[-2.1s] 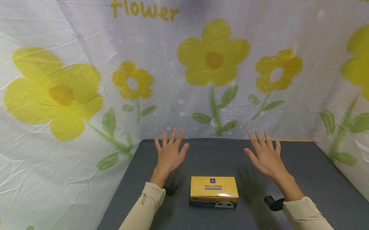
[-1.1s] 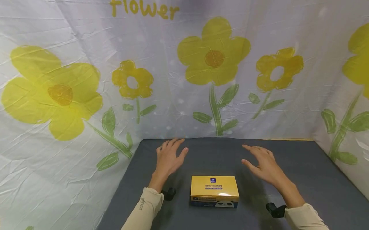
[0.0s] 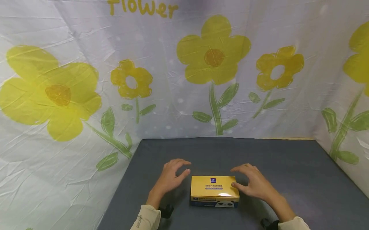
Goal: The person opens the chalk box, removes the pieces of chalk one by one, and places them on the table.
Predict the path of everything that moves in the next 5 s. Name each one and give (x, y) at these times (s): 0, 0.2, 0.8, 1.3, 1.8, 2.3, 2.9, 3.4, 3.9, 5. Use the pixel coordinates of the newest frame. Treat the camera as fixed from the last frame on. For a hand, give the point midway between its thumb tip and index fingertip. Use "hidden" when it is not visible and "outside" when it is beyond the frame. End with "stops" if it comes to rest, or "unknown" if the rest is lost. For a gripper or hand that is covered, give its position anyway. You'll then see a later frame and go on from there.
left hand: (187, 167) (190, 171) (194, 185) stops
right hand: (227, 178) (225, 180) (219, 187) (217, 188) (215, 188) (213, 189) (213, 183) (228, 186) (232, 191) (226, 177)

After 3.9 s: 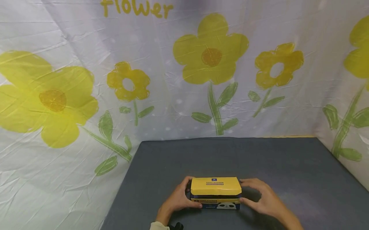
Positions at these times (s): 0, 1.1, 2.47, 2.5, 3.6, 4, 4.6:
right hand: (234, 192) (228, 178) (227, 169) (227, 169) (233, 174) (231, 181) (223, 185)

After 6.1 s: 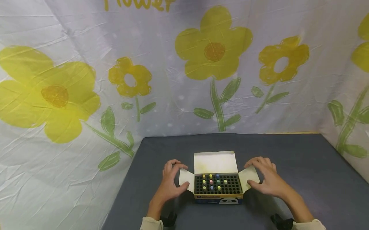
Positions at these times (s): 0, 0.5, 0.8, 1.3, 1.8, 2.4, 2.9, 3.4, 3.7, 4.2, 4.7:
left hand: (185, 175) (184, 182) (187, 185) (190, 185) (188, 183) (194, 177) stops
right hand: (241, 174) (245, 183) (241, 186) (237, 185) (240, 182) (232, 179) (223, 180) (219, 181) stops

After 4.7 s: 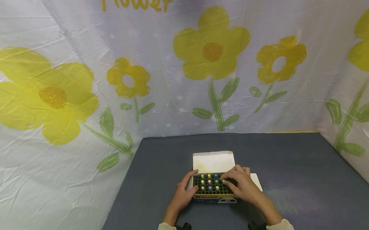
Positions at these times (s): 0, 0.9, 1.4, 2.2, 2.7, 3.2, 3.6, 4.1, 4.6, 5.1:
pale green chalk stick: (224, 181) (225, 179) (232, 179) (256, 182) (271, 192) (270, 201) (269, 203) (268, 203) (267, 199) (267, 199)
right hand: (219, 181) (221, 173) (228, 170) (251, 171) (263, 180) (260, 189) (258, 190) (259, 187) (255, 176) (237, 179)

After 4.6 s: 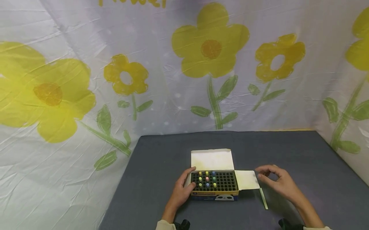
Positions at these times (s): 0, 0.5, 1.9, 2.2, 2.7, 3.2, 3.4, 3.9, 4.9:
yellow chalk stick: (214, 185) (214, 185) (214, 185) (215, 185) (215, 184) (216, 181) (218, 180) (232, 180) (269, 188)
right hand: (253, 173) (234, 177) (210, 185) (210, 185) (209, 182) (212, 174) (214, 172) (227, 169) (262, 176)

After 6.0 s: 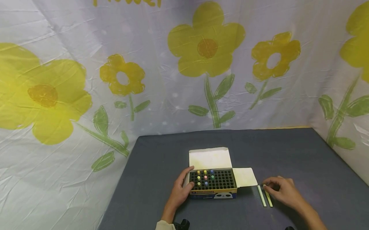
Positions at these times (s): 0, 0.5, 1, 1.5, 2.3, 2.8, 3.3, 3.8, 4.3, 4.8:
right hand: (258, 185) (257, 186) (258, 179) (250, 168) (220, 174) (211, 176) (209, 177) (208, 177) (207, 173) (211, 165)

